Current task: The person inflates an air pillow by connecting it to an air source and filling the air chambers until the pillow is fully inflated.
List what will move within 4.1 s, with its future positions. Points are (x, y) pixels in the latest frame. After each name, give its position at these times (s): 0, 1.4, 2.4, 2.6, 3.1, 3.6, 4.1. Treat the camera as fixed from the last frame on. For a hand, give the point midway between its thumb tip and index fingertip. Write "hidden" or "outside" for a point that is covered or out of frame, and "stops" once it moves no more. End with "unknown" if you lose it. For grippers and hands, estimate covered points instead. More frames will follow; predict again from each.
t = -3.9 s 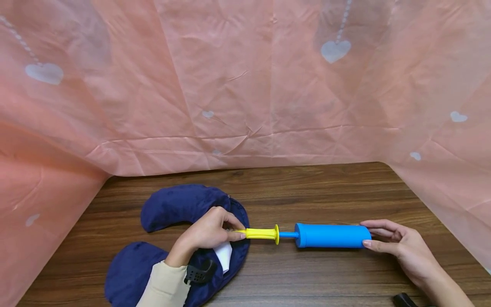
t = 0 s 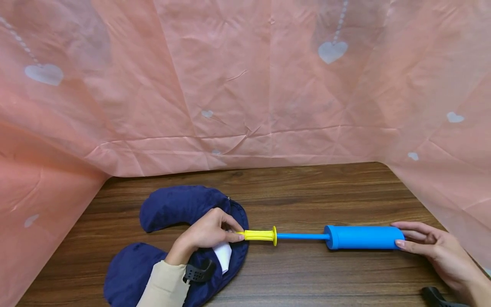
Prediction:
blue and yellow hand air pump: (348, 238) (307, 240) (343, 241) (349, 241) (348, 240) (326, 240) (306, 239)
right hand: (397, 232) (352, 237) (393, 235) (401, 237) (399, 237) (373, 236) (350, 236)

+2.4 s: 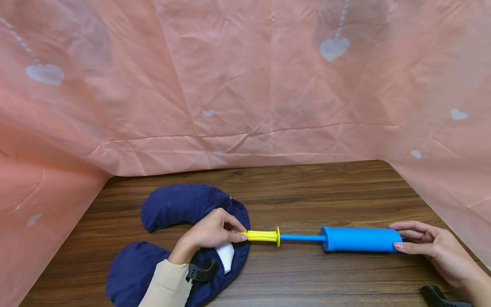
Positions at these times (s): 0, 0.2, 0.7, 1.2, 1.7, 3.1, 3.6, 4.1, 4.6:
blue and yellow hand air pump: (345, 240) (351, 240) (350, 239) (327, 239) (307, 238) (350, 236) (321, 236) (304, 239) (306, 238)
right hand: (395, 234) (404, 235) (401, 236) (375, 235) (352, 235) (400, 232) (367, 232) (348, 234) (351, 234)

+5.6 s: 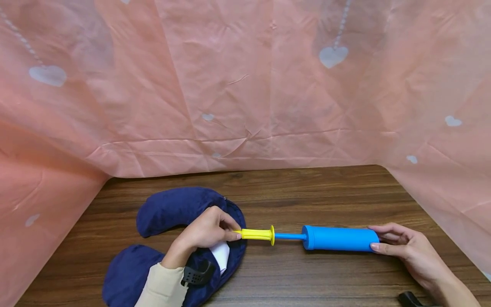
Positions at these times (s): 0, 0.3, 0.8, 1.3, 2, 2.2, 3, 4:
blue and yellow hand air pump: hidden (309, 238) (302, 240) (338, 238) (331, 236) (318, 237) (316, 239) (335, 237)

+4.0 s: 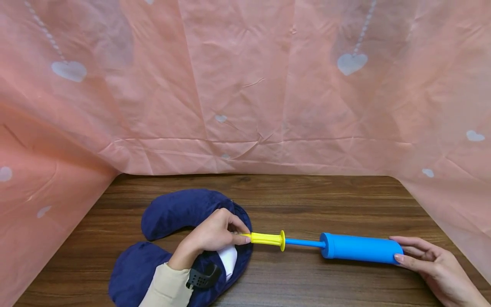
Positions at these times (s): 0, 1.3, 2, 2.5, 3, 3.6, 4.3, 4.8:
blue and yellow hand air pump: (345, 247) (341, 247) (346, 247) (317, 246) (314, 248) (355, 249) (328, 247) (311, 247)
right hand: (395, 246) (392, 243) (397, 245) (363, 246) (361, 247) (407, 246) (375, 245) (355, 246)

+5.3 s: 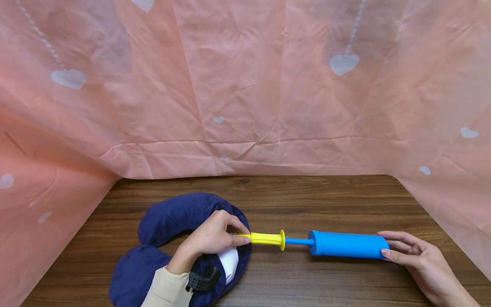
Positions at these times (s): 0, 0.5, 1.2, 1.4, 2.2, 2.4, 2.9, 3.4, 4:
blue and yellow hand air pump: (334, 244) (356, 245) (319, 244) (310, 245) (344, 245) (359, 246) (348, 244) (317, 244) (317, 243)
right hand: (384, 241) (412, 242) (365, 243) (356, 245) (394, 242) (408, 243) (398, 242) (361, 243) (364, 241)

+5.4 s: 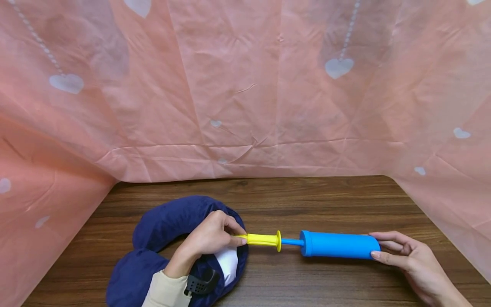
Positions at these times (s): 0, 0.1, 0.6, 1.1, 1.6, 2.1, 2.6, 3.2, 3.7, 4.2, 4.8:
blue and yellow hand air pump: (326, 245) (320, 245) (309, 249) (336, 248) (355, 248) (340, 246) (313, 246) (306, 248) (345, 248) (356, 249) (324, 247)
right hand: (374, 243) (368, 244) (355, 249) (386, 245) (406, 245) (389, 243) (358, 244) (352, 247) (396, 245) (408, 247) (370, 245)

